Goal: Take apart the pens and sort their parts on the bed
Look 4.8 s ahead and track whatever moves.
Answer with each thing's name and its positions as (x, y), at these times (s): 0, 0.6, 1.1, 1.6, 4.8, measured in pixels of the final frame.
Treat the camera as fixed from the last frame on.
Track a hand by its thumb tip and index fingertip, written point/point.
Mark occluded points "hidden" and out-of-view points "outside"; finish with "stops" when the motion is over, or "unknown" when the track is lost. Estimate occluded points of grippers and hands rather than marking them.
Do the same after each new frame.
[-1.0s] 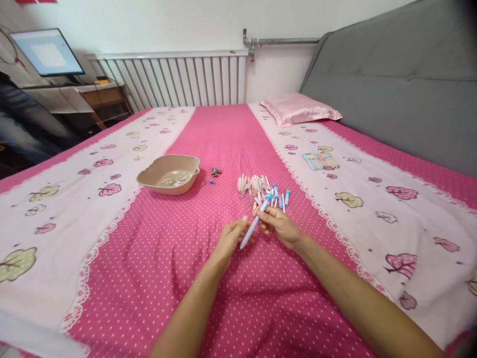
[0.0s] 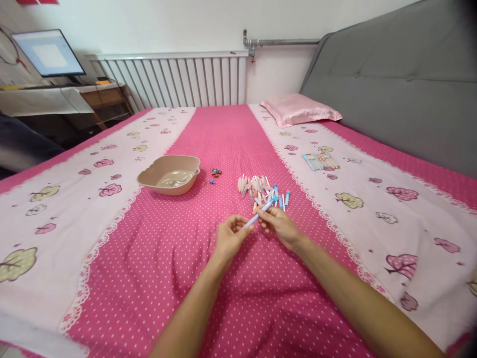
light blue pen: (259, 214) (250, 220) (255, 221) (241, 220) hidden
bunch of blue, orange and pink pens: (319, 160) (319, 160) (319, 160) (319, 160) (244, 219)
left hand: (258, 226)/(251, 225) (246, 217)/(252, 232) (253, 221)/(253, 236) (248, 220)/(245, 225) (242, 213)/(244, 220)
right hand: (257, 211)/(255, 215) (273, 202)/(273, 206) (262, 205)/(262, 210) unknown

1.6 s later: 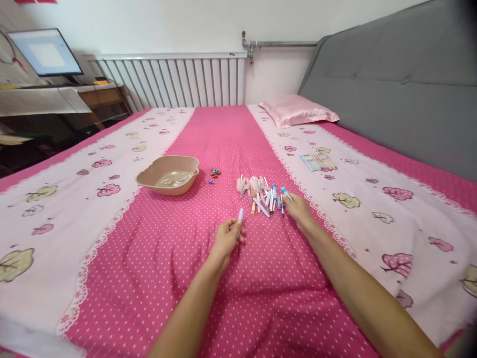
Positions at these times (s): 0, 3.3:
bunch of blue, orange and pink pens: (317, 161) (242, 219)

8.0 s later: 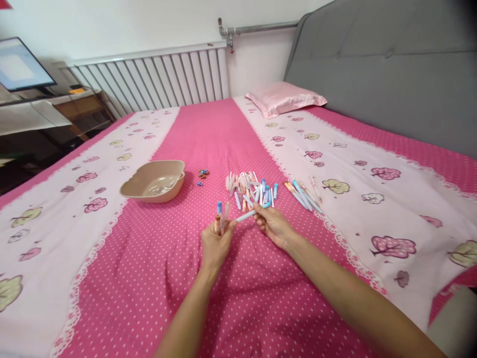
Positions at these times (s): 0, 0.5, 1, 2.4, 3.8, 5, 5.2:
bunch of pastel pens: (220, 223) (217, 225) (207, 227) (205, 226) (205, 226) (209, 227) (212, 228)
light blue pen: (247, 214) (247, 213) (234, 227) (224, 224) (253, 218) (266, 209) (270, 199)
left hand: (234, 222)/(231, 229) (234, 219)/(232, 227) (222, 216)/(222, 211) (225, 221)/(219, 217) (219, 218)/(214, 216) (222, 217)/(217, 220) (226, 218)/(219, 222)
right hand: (251, 205)/(254, 212) (256, 201)/(251, 208) (240, 232)/(237, 241) (233, 231)/(234, 242) (247, 219)/(247, 220) (256, 209)/(260, 218) (268, 200)/(267, 192)

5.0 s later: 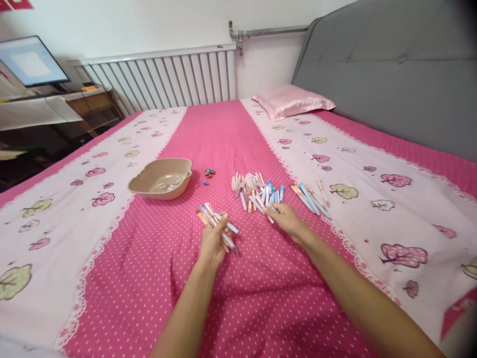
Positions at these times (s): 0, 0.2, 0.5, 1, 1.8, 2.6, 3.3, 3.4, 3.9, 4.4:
bunch of pastel pens: (215, 225) (218, 226) (224, 227) (229, 229) (230, 227) (239, 236) stops
light blue pen: (274, 210) (277, 200) (274, 197) hidden hidden hidden hidden hidden hidden hidden
light blue pen barrel: (228, 225) (232, 227) (238, 231) (282, 210) stops
pink pen: hidden hidden hidden hidden (234, 214) (253, 220) stops
left hand: (229, 216)/(224, 218) (233, 216)/(226, 221) (241, 221)/(235, 226) (236, 222)/(235, 218) (242, 222)/(243, 221) (256, 234)/(255, 236) (251, 228)/(255, 233) stops
right hand: (263, 209)/(266, 218) (275, 201)/(274, 193) (250, 223)/(246, 219) (277, 201)/(278, 202) (239, 233)/(244, 247) (248, 221)/(253, 228) (253, 220)/(250, 215) (254, 219)/(250, 210) (251, 220)/(254, 222) (255, 217)/(253, 216)

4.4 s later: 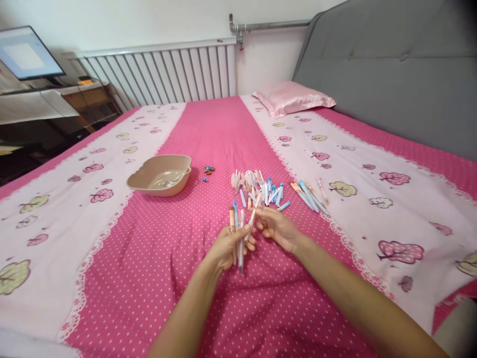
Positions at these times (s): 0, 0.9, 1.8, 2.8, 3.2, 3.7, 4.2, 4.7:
bunch of pastel pens: (237, 234) (239, 234) (236, 233) (235, 233) (235, 232) (235, 230) (241, 232) (239, 224)
pink pen: (253, 218) (257, 215) (255, 214) (250, 223) (248, 227) (274, 198) hidden hidden
pink pen with grey barrel: hidden hidden hidden hidden (239, 239) (242, 233) (257, 224) (256, 213)
right hand: (254, 214)/(253, 213) (252, 217)/(252, 212) (266, 205)/(267, 197) (281, 188)/(283, 186) (251, 214)/(250, 220) (268, 198)/(272, 192) (258, 205)/(258, 211) (250, 216)/(254, 221)

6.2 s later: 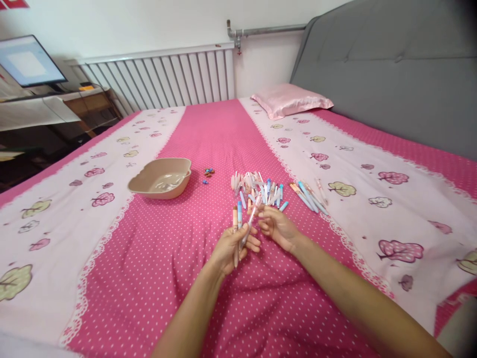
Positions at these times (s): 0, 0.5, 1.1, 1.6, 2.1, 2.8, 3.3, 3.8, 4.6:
pink pen with grey barrel: (251, 220) (252, 220) (252, 219) (252, 219) (253, 220) (252, 220) (252, 223) (265, 209) (286, 201)
right hand: (256, 215)/(254, 210) (255, 218)/(252, 208) (255, 218)/(253, 210) (252, 219)/(250, 212) (250, 219)/(253, 219) (255, 218)/(251, 212) (268, 203)/(270, 202) (270, 195)/(277, 202) (250, 222)/(246, 219)

